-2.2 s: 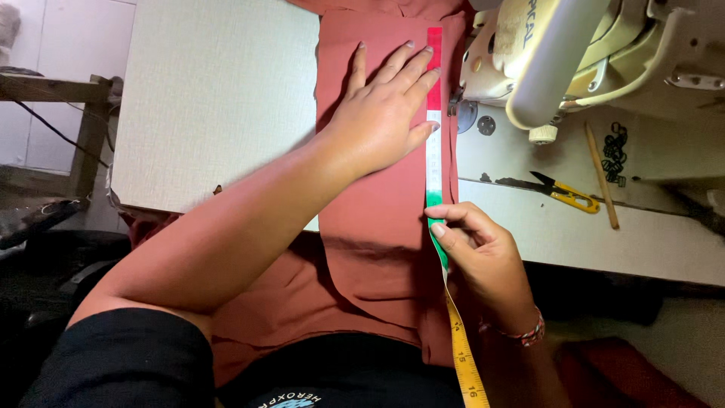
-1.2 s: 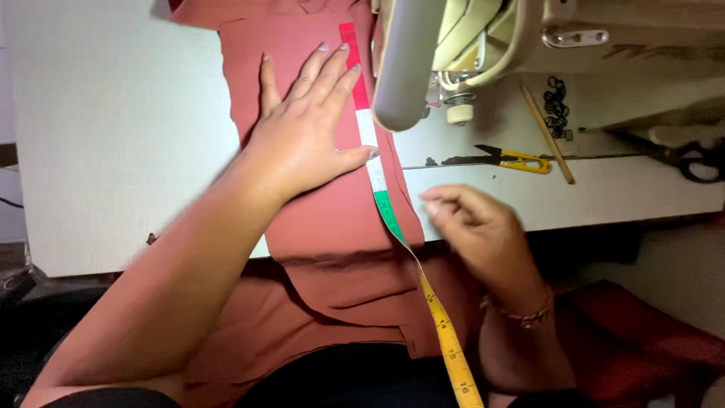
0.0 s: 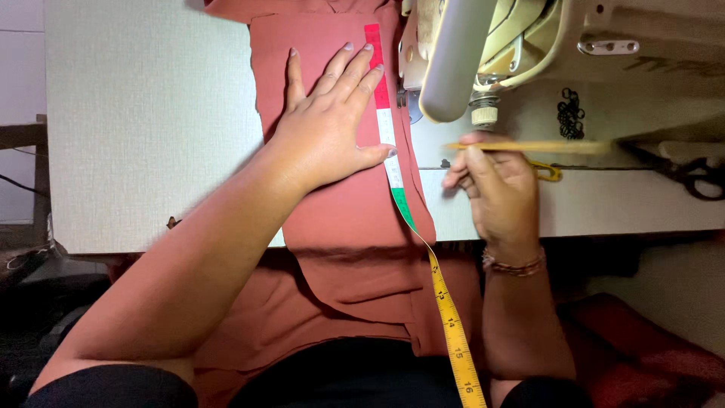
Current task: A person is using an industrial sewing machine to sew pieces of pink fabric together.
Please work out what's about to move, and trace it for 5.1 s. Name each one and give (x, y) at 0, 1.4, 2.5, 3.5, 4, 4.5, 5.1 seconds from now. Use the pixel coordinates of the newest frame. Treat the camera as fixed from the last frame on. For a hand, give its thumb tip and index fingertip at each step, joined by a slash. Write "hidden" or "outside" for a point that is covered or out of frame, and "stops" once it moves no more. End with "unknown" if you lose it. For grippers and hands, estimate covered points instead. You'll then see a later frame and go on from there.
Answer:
pink fabric: (346, 210) (345, 210) (347, 162) (375, 234) (370, 251) (370, 245) (370, 228)
multicolored measuring tape: (424, 241) (422, 241) (385, 366) (399, 344) stops
wooden pencil: (523, 146) (498, 141) (498, 124) stops
left hand: (392, 150)/(378, 68) (389, 150)/(377, 67) (383, 226)/(387, 208) (394, 196)/(405, 154) (386, 210)/(399, 191) (383, 205)/(397, 187) (384, 189)/(397, 169)
right hand: (470, 151)/(463, 140) (450, 129)/(450, 127) (418, 226)/(432, 227) (413, 248)/(415, 202) (409, 253)/(404, 208) (408, 246)/(402, 202) (411, 228)/(404, 186)

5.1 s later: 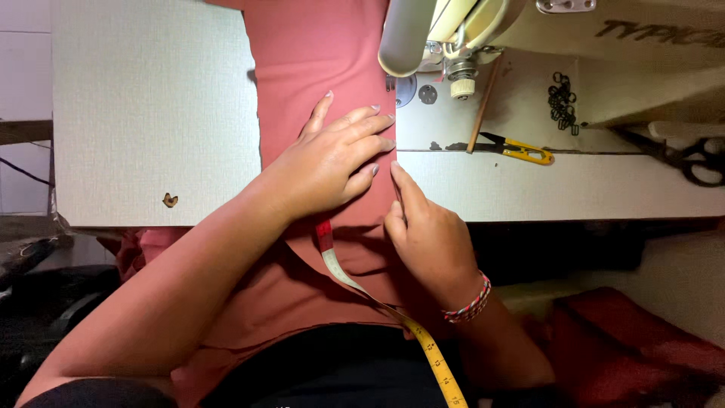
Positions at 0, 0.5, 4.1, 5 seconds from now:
pink fabric: (360, 207) (363, 205) (378, 177) (378, 203)
left hand: (374, 170)/(388, 150) (374, 168)/(388, 148) (408, 114)/(392, 54) (371, 168)/(360, 111)

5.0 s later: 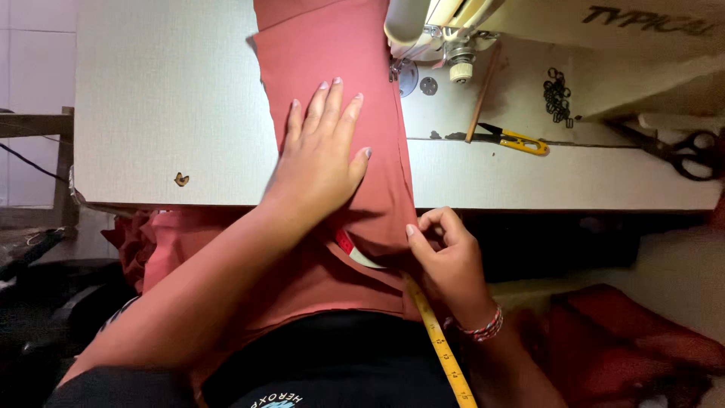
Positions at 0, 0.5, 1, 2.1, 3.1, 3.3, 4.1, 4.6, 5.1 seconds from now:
pink fabric: (374, 187) (379, 192) (369, 208) (363, 196) (364, 171) (366, 176) (367, 189) (350, 117) (349, 114)
left hand: (368, 153)/(358, 99) (384, 150)/(374, 100) (380, 174)/(391, 136) (377, 159)/(390, 151) (330, 187)/(337, 173) (330, 181)/(334, 168) (374, 149)/(357, 90) (374, 184)/(382, 181) (374, 186)/(382, 180)
right hand: (411, 230)/(420, 232) (412, 235)/(414, 238) (393, 244)/(397, 192) (397, 210)/(393, 164) (412, 209)/(424, 209) (420, 221)/(429, 215) (383, 229)/(393, 179) (390, 234)/(391, 185) (389, 222)/(387, 180)

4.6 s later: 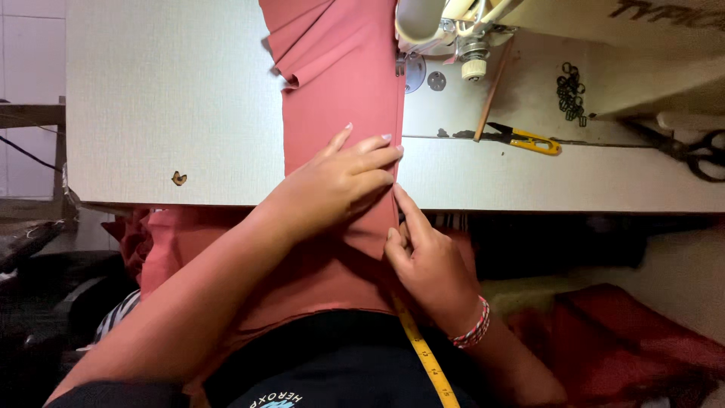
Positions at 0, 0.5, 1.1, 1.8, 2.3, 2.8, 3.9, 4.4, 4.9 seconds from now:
pink fabric: (353, 113) (353, 110) (359, 181) (393, 177) (388, 171) (373, 166) (393, 152) (392, 152) (397, 157)
left hand: (378, 184)/(386, 180) (378, 185)/(386, 179) (384, 129)/(393, 119) (387, 138)/(397, 101) (376, 146)/(380, 108) (357, 141)/(353, 90) (390, 166)/(389, 119) (387, 165)/(391, 118) (394, 169)/(396, 123)
right hand: (394, 235)/(395, 184) (393, 223)/(391, 179) (402, 165)/(398, 127) (410, 198)/(419, 188) (416, 226)/(428, 198) (408, 228)/(412, 205) (417, 234)/(414, 234) (401, 234)/(408, 229) (405, 244)/(409, 200)

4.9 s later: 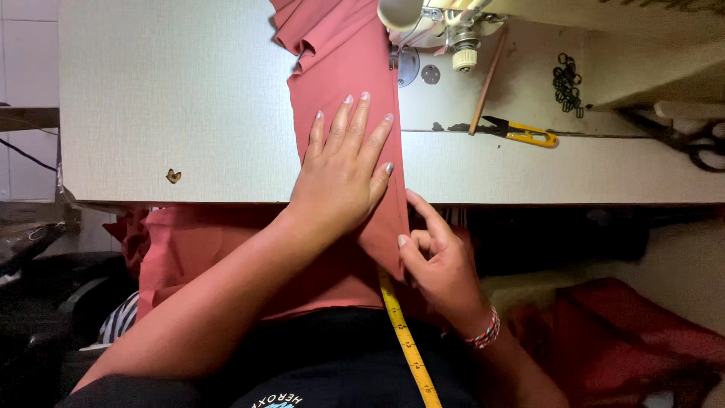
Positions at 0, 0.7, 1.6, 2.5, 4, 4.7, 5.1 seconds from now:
pink fabric: (391, 153) (356, 115) (357, 113) (353, 109) (358, 83) (380, 160) (368, 78)
left hand: (389, 165)/(389, 118) (374, 185)/(381, 183) (382, 178)/(399, 152) (377, 177)/(394, 157) (384, 145)/(397, 111) (375, 143)/(381, 98) (388, 166)/(391, 122)
right hand: (401, 240)/(404, 196) (396, 246)/(397, 194) (401, 246)/(404, 192) (398, 243)/(394, 194) (404, 204)/(419, 203) (400, 211)/(403, 186) (395, 219)/(396, 171)

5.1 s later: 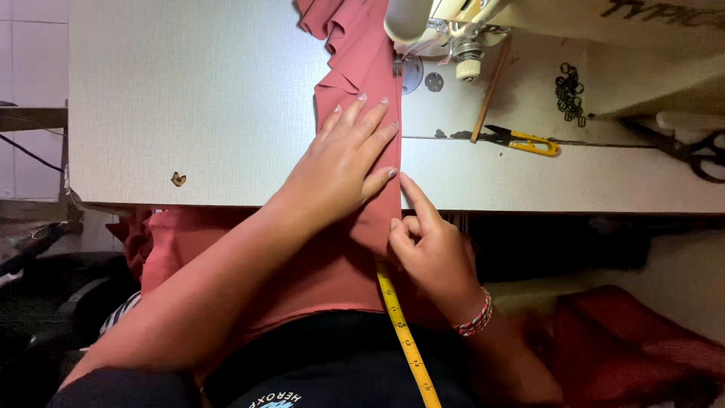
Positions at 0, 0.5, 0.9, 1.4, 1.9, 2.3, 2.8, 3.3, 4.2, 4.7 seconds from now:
pink fabric: (374, 85) (370, 109) (369, 106) (375, 82) (370, 141) (368, 126) stops
left hand: (392, 172)/(395, 128) (389, 176)/(387, 171) (387, 173)/(385, 167) (387, 143)/(386, 134) (371, 104)/(370, 84) (342, 145)/(347, 118) (366, 238)/(366, 188) (382, 206)/(384, 202) (375, 208)/(378, 171) (380, 213)/(383, 174)
right hand: (398, 224)/(400, 177) (395, 226)/(396, 179) (395, 221)/(393, 175) (402, 183)/(400, 142) (396, 172)/(391, 130) (393, 220)/(382, 210) (408, 214)/(399, 197) (409, 209)/(406, 203) (409, 205)/(409, 206) (404, 214)/(413, 215)

